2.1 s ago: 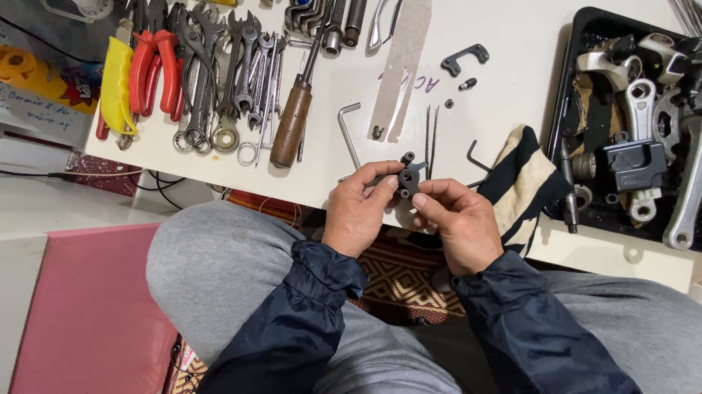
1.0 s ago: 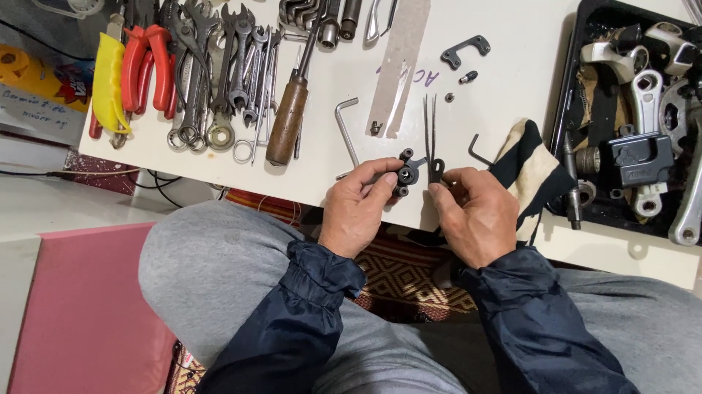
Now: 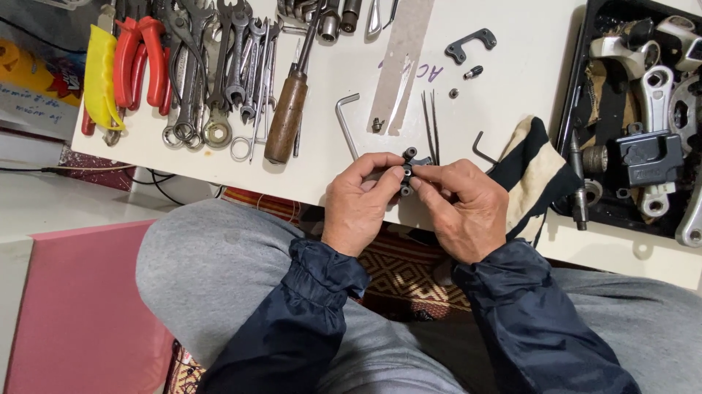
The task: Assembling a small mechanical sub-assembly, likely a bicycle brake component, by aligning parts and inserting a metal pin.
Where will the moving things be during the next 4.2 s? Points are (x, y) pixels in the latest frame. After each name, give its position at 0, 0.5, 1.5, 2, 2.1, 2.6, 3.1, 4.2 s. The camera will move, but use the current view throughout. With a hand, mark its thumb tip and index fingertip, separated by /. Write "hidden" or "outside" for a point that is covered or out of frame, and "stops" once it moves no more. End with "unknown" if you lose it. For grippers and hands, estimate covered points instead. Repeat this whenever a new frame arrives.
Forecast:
small black lever plate with hole: (412, 173) (413, 174) (417, 174) (417, 175) (416, 175) (419, 175) (417, 174) (432, 173)
left hand: (399, 172)/(400, 164) (402, 173)/(404, 167) (407, 181)/(408, 165) (407, 183)/(409, 166) (407, 182)/(407, 167) (409, 182)/(408, 165) stops
right hand: (417, 180)/(417, 165) (412, 182)/(418, 168) (419, 180)/(426, 171) (416, 182)/(424, 170) (416, 181)/(424, 170) (421, 181)/(426, 169) (418, 183)/(425, 169) (425, 190)/(428, 187)

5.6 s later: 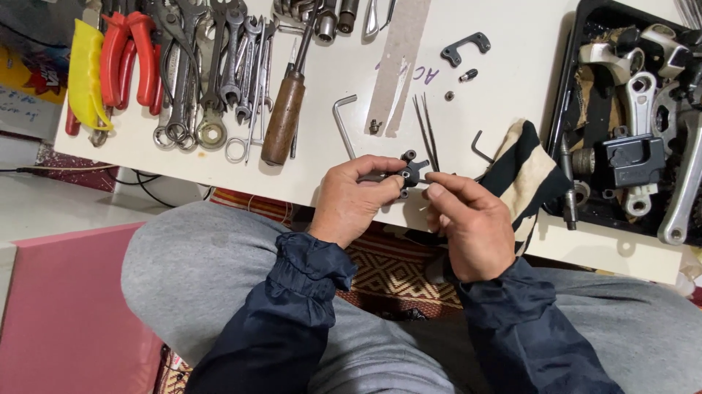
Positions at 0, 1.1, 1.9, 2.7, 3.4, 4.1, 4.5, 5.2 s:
right hand: (432, 190)/(433, 175) (420, 195)/(427, 185) (416, 195)/(425, 183) (418, 194)/(424, 183) (417, 200)/(423, 186) (414, 184)/(407, 184) (413, 183)/(407, 182) (412, 186)/(407, 178)

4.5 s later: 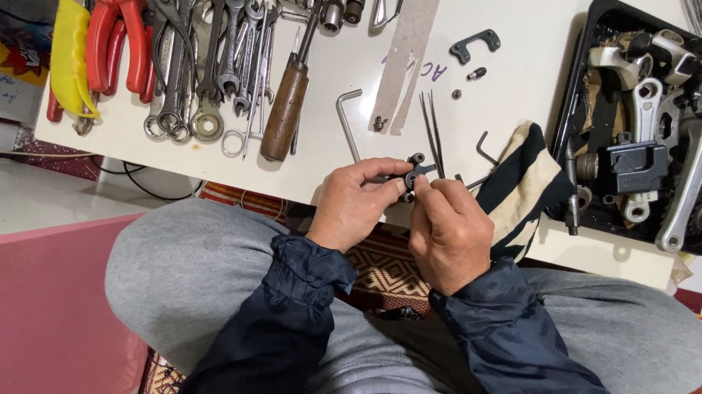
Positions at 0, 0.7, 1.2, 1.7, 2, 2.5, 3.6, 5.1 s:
right hand: (418, 185)/(412, 184) (416, 188)/(412, 179) (418, 187)/(415, 175) (414, 189)/(409, 176) (419, 193)/(423, 173) (418, 192)/(421, 172) (417, 184)/(416, 173) (414, 184)/(415, 172)

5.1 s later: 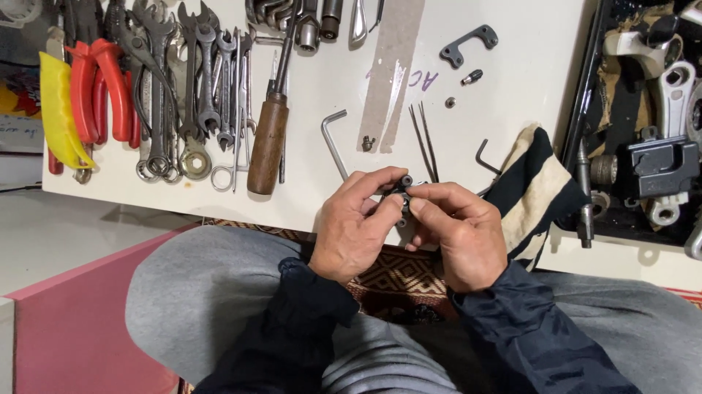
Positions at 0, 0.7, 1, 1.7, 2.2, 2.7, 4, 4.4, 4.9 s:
left hand: (398, 200)/(403, 174) (397, 196)/(403, 171) (393, 198)/(401, 175) (393, 195)/(399, 172) (390, 189)/(397, 170) (393, 198)/(399, 176) stops
right hand: (413, 204)/(414, 190) (409, 205)/(409, 192) (412, 205)/(410, 195) (413, 201)/(415, 201) (409, 202)/(415, 214) (411, 205)/(415, 213) (411, 199)/(422, 214) (407, 201)/(416, 216) (407, 202)/(416, 215)

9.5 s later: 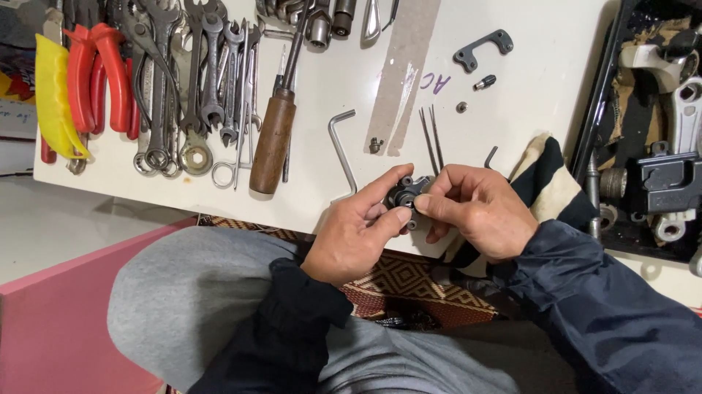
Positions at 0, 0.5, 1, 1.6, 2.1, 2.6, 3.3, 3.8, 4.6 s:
small black lever plate with hole: (409, 201) (414, 202) (410, 199) (413, 200) (411, 200) (410, 195) (409, 194) (412, 198) (438, 186)
left hand: (403, 213)/(409, 168) (401, 207)/(414, 167) (400, 200)/(409, 165) (402, 201)/(413, 167) (399, 199)/(411, 168) (398, 195)/(412, 174) (394, 205)/(398, 165) (390, 193)/(398, 161) (404, 204)/(402, 162)
right hand: (423, 201)/(434, 212) (421, 203)/(429, 217) (417, 198)/(424, 212) (421, 197)/(429, 210) (422, 199)/(428, 209) (419, 193)/(426, 202) (420, 194)/(427, 203) (421, 197)/(427, 202) (448, 188)/(457, 201)

